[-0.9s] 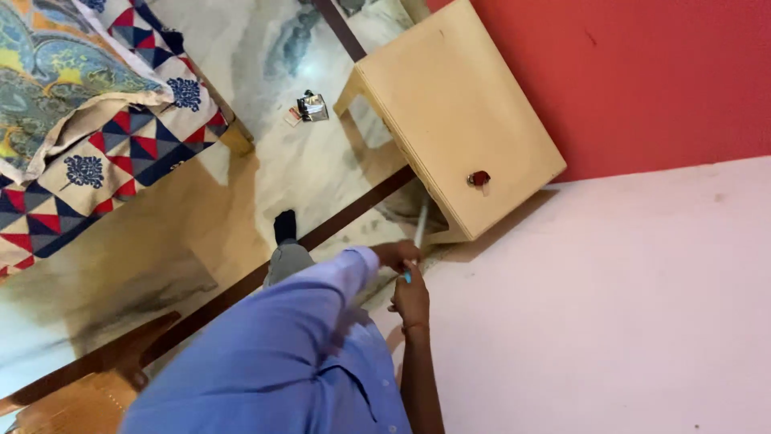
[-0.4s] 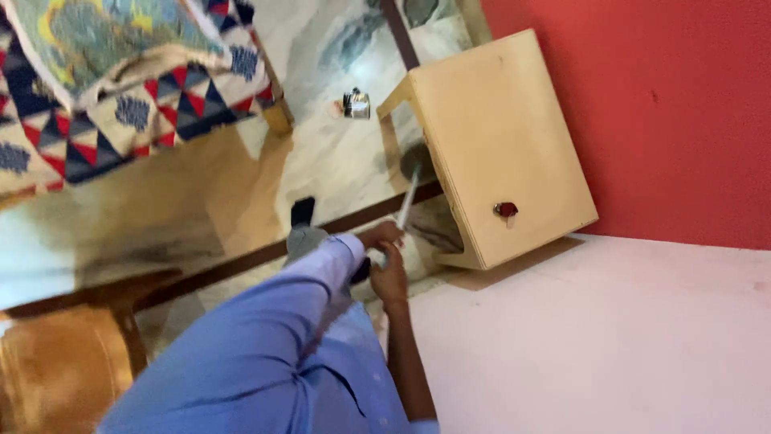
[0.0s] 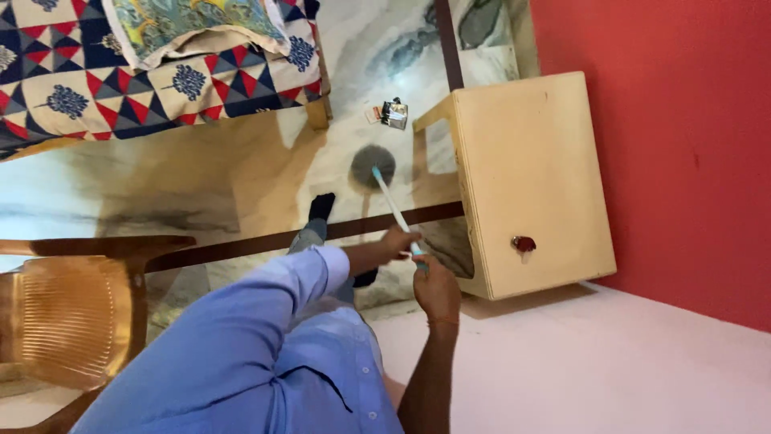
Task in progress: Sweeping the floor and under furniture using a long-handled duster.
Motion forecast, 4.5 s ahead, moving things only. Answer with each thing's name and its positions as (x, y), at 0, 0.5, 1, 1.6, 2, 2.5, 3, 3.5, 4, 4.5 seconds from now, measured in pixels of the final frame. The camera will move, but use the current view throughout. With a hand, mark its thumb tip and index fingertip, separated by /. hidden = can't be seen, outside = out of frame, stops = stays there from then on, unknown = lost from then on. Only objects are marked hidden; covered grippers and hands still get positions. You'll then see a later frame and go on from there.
long-handled duster with grey head: (393, 205) (356, 152) (372, 158) (357, 91) (359, 108) (345, 76) (364, 105) (345, 105) (315, 10) (324, 42)
black and silver wrapper: (395, 113) (395, 113) (385, 97) (386, 83) stops
left hand: (420, 234)/(412, 241) (385, 193)/(381, 194) (400, 202)/(393, 195) (388, 135)/(390, 139) (396, 157)/(389, 162) (372, 121)/(367, 122) (360, 167)/(354, 164) (343, 136)/(345, 137) (297, 85)/(294, 84) (307, 82)/(309, 87)
right hand: (420, 265)/(416, 254) (375, 228)/(371, 211) (398, 252)/(405, 228) (382, 167)/(387, 143) (388, 192)/(390, 174) (366, 136)/(391, 113) (376, 134)/(375, 142) (337, 130)/(339, 131) (336, 76)/(337, 59) (330, 81)/(325, 73)

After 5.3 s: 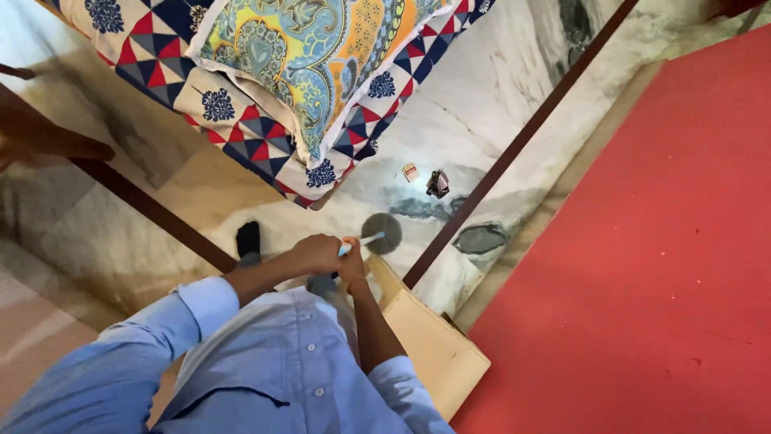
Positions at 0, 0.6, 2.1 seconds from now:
long-handled duster with grey head: (364, 240) (367, 198) (376, 193)
left hand: (343, 262)/(333, 259) (348, 272)/(345, 257) (347, 278)/(354, 249)
right hand: (331, 256)/(341, 236) (339, 230)/(350, 224) (352, 241)/(356, 220)

